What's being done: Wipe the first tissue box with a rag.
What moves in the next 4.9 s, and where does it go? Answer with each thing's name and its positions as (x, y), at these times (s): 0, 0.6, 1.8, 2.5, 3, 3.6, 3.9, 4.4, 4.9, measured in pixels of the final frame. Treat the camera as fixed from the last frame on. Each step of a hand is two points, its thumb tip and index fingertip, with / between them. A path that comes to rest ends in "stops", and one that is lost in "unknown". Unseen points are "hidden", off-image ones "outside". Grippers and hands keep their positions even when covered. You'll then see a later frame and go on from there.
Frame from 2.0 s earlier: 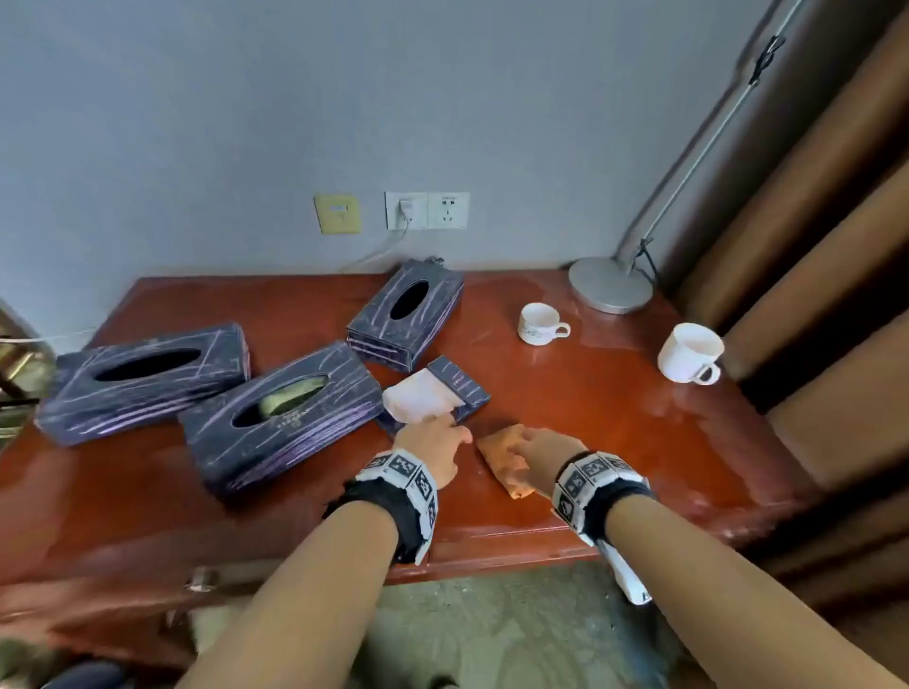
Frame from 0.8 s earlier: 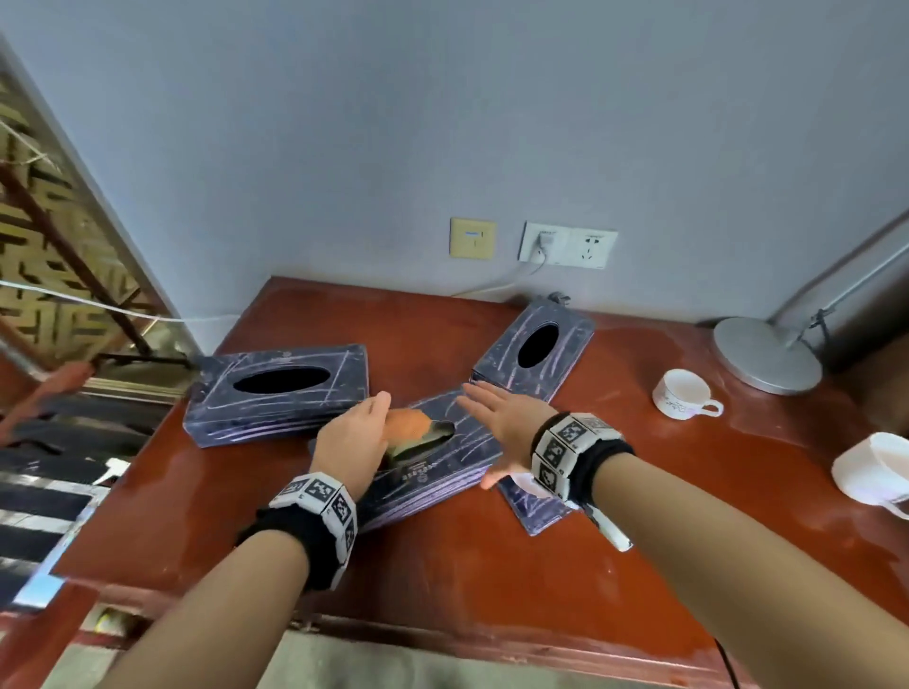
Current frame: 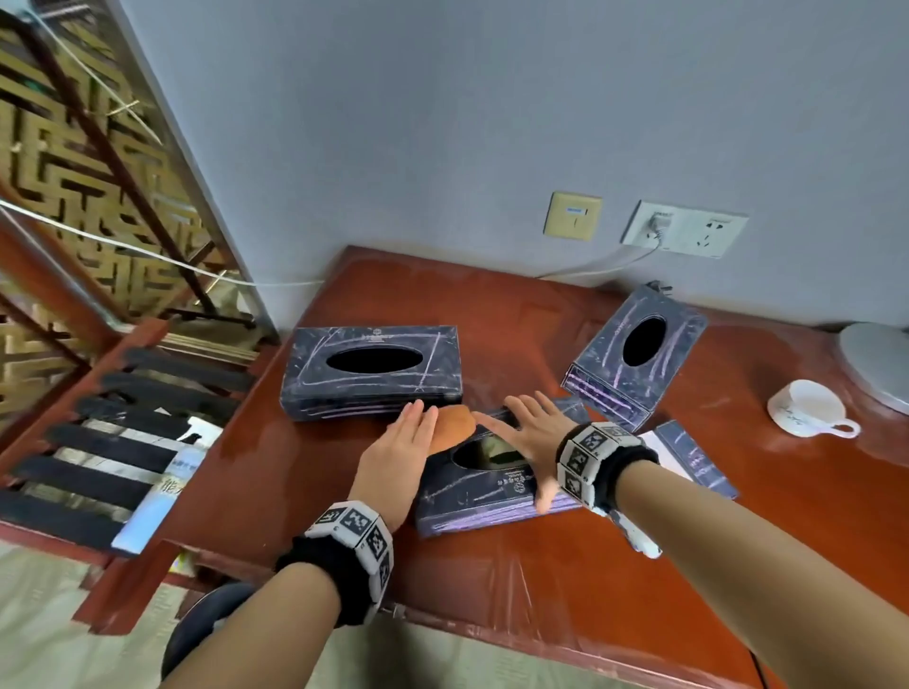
orange rag: (447, 428) (417, 466) (424, 444) (482, 460) (477, 466) (540, 482) (575, 481) (564, 543) (508, 521)
dark tissue box with green tissue pack: (497, 469) (487, 517) stops
left hand: (395, 500)/(423, 437) (385, 507)/(416, 477) (412, 466)/(425, 420) (485, 499)/(487, 425) (424, 560)/(429, 433) (407, 545)/(426, 427) stops
right hand: (538, 505)/(474, 406) (513, 591)/(500, 457) (521, 588)/(530, 455) (510, 450)/(497, 411) (491, 487)/(460, 448) (558, 516)/(524, 463) (582, 491)/(560, 455) (584, 568)/(549, 538) (540, 555)/(503, 512)

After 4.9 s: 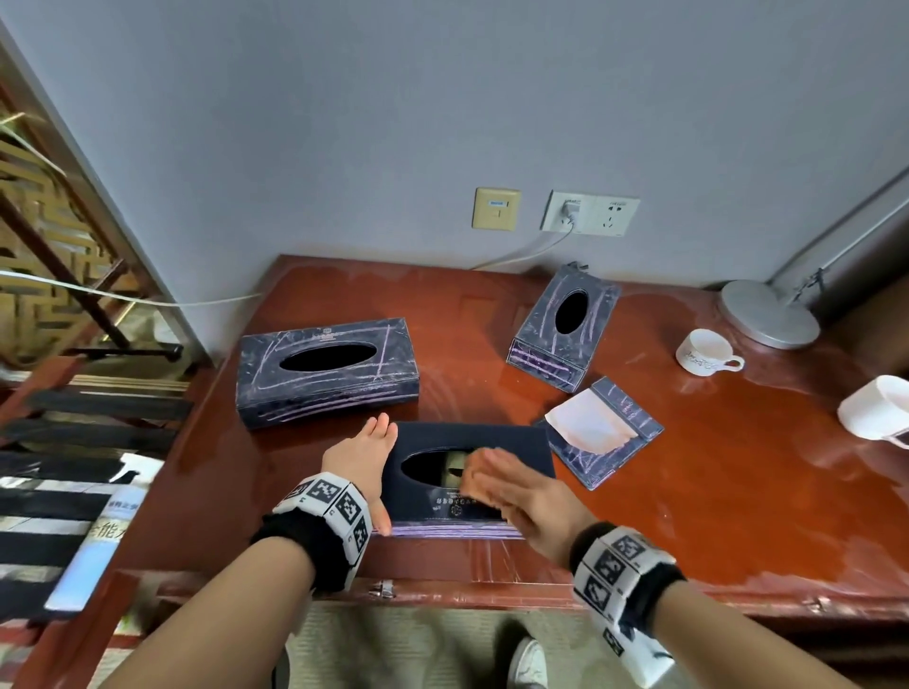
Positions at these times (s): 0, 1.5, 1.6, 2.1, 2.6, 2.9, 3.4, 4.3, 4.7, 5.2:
orange rag: (479, 479) (541, 475) (539, 474) (555, 432) (525, 394) (416, 372) (393, 395) (395, 437) (394, 410) (404, 399)
dark tissue box with green tissue pack: (464, 479) (452, 478) (451, 477) (457, 455) (457, 438) (446, 437) (452, 434) (459, 444) (458, 445) (455, 432)
left hand: (387, 526)/(393, 411) (374, 524)/(353, 459) (381, 526)/(366, 463) (404, 463)/(361, 387) (382, 458)/(352, 374) (360, 446)/(346, 365) (437, 419)/(421, 369) (357, 493)/(413, 443) (369, 466)/(405, 405) (389, 460)/(421, 402)
right hand: (512, 502)/(474, 472) (540, 508)/(540, 443) (516, 532)/(537, 442) (518, 459)/(530, 418) (515, 398)/(510, 389) (411, 406)/(402, 371) (471, 468)/(467, 355) (522, 455)/(517, 399) (522, 454)/(516, 398) (514, 450)/(521, 404)

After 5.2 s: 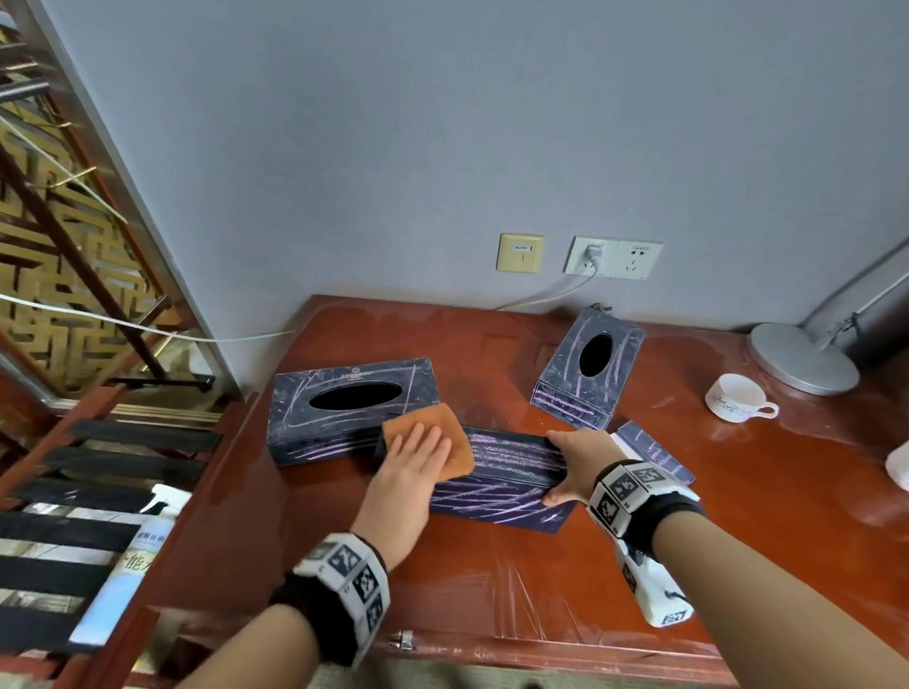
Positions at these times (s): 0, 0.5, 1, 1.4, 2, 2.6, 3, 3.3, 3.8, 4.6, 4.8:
orange rag: (429, 442) (478, 440) (492, 452) (515, 473) (504, 476) (602, 446) (572, 488) (629, 476) (655, 420) (538, 397) (531, 435)
dark tissue box with green tissue pack: (479, 476) (475, 472) (472, 487) (477, 489) (477, 491) (483, 491) (475, 489) (472, 493) (551, 463) (543, 464) (543, 466)
left hand: (413, 503)/(446, 445) (472, 489)/(499, 437) (478, 474)/(519, 433) (530, 511)/(543, 462) (487, 530)/(470, 416) (453, 515)/(475, 423) (464, 517)/(480, 427) (588, 510)/(562, 437) (608, 463)/(583, 378) (521, 464)/(515, 384) (518, 459)/(508, 379)
right hand: (538, 498)/(545, 449) (543, 498)/(546, 453) (549, 508)/(541, 451) (555, 492)/(545, 408) (489, 510)/(482, 481) (610, 453)/(593, 406) (593, 499)/(552, 463) (633, 473)/(616, 442) (655, 414)/(637, 395) (521, 420)/(491, 391) (524, 437)/(491, 426)

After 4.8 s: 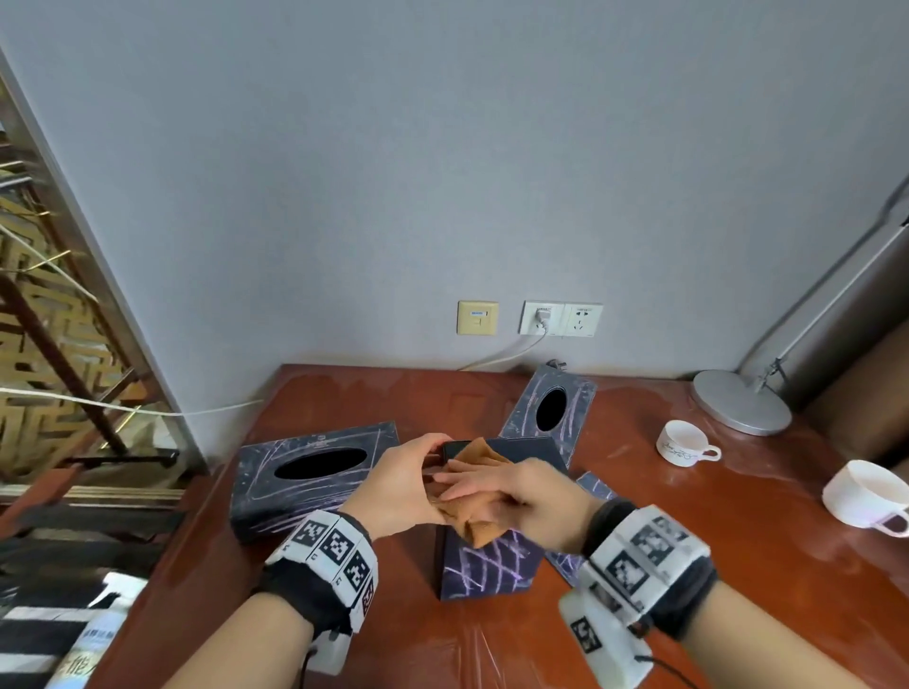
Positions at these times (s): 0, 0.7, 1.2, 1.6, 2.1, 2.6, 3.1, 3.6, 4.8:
orange rag: (474, 493) (563, 441) (548, 468) (601, 453) (571, 483) (385, 522) (396, 522) (401, 536) (453, 513)
dark tissue box with green tissue pack: (493, 523) (501, 514) (504, 526) (503, 510) (482, 540) (450, 551) stops
left hand: (469, 517)/(459, 440) (470, 517)/(464, 444) (551, 522)/(526, 441) (528, 495)/(508, 425) (406, 581)/(404, 498) (356, 580)/(357, 500) (439, 518)/(422, 480) (387, 631)/(419, 551) (454, 535)/(472, 489)
right hand: (467, 495)/(440, 487) (562, 452)/(536, 412) (545, 481)/(523, 455) (592, 447)/(585, 425) (566, 480)/(556, 462) (372, 534)/(359, 500) (507, 575)/(493, 491) (514, 570)/(504, 493) (512, 567)/(500, 498)

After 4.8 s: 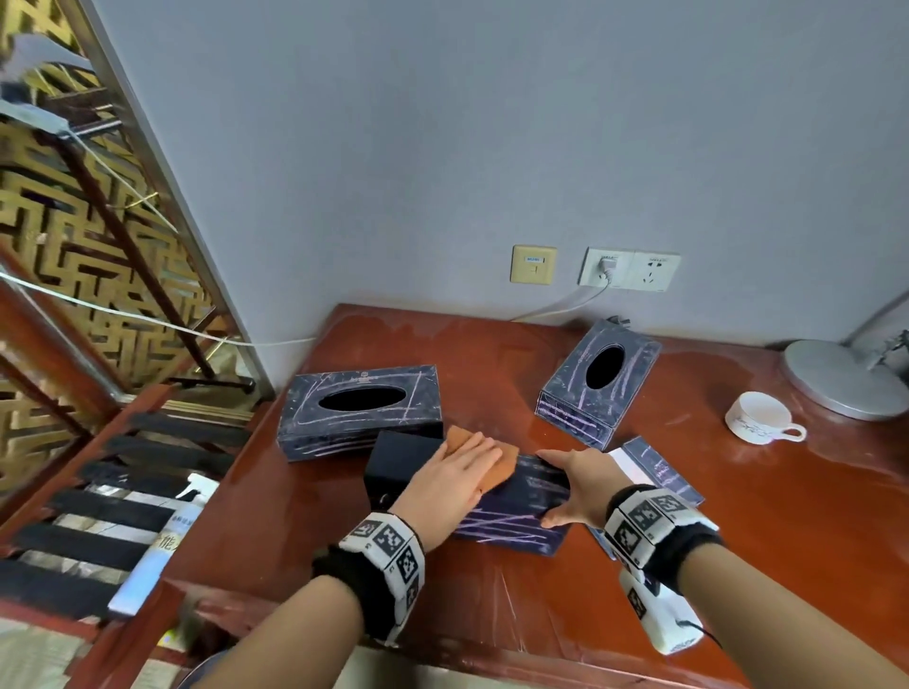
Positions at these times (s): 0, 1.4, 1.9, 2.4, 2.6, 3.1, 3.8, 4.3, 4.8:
orange rag: (480, 459) (543, 490) (558, 495) (636, 424) (640, 408) (529, 400) (494, 396) (495, 393) (607, 372)
dark tissue box with green tissue pack: (469, 493) (466, 491) (464, 493) (510, 479) (526, 469) (505, 475) (499, 476) (499, 474) (505, 470)
left hand: (479, 480)/(502, 437) (497, 509)/(507, 436) (507, 514)/(511, 445) (558, 488)/(534, 412) (516, 474)/(492, 392) (485, 474)/(468, 395) (485, 471)/(474, 390) (481, 472)/(471, 394) (486, 472)/(469, 386)
right hand: (537, 519)/(532, 450) (535, 486)/(527, 460) (557, 507)/(547, 464) (640, 423)/(634, 402) (642, 403)/(631, 387) (522, 421)/(511, 367) (473, 421)/(460, 375) (486, 413)/(463, 379) (601, 362)/(579, 350)

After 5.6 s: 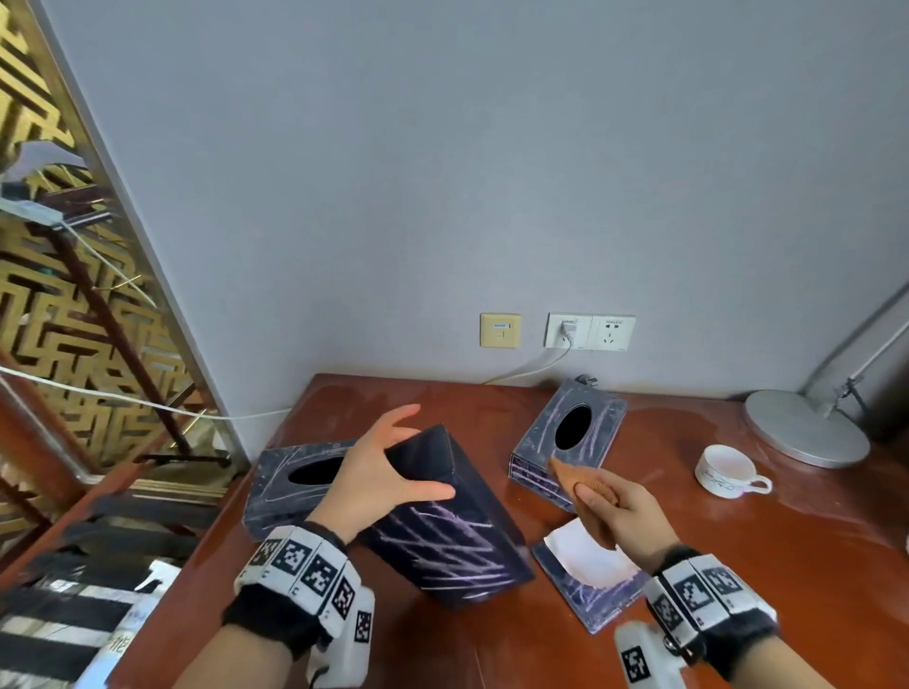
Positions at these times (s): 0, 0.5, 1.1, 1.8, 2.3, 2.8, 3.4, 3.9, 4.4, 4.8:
orange rag: (584, 497) (539, 527) (496, 503) (525, 538) (516, 522) (374, 522) (395, 536) (392, 535) (415, 571) (440, 579)
dark tissue box with green tissue pack: (443, 519) (417, 513) (421, 505) (448, 547) (437, 563) (428, 564) (437, 564) (446, 565) (439, 565) (437, 565)
left hand: (454, 491)/(425, 403) (372, 463)/(351, 443) (379, 487)/(340, 463) (399, 571)/(365, 487) (375, 564)/(351, 507) (340, 520)/(346, 476) (395, 518)/(406, 492) (399, 549)/(401, 524) (400, 589)/(421, 578) (422, 607)/(448, 579)
right hand: (576, 489)/(564, 475) (533, 509)/(524, 498) (480, 500)/(493, 475) (511, 549)/(521, 515) (518, 529)/(511, 521) (388, 526)/(369, 487) (476, 589)/(475, 494) (495, 610)/(495, 497) stops

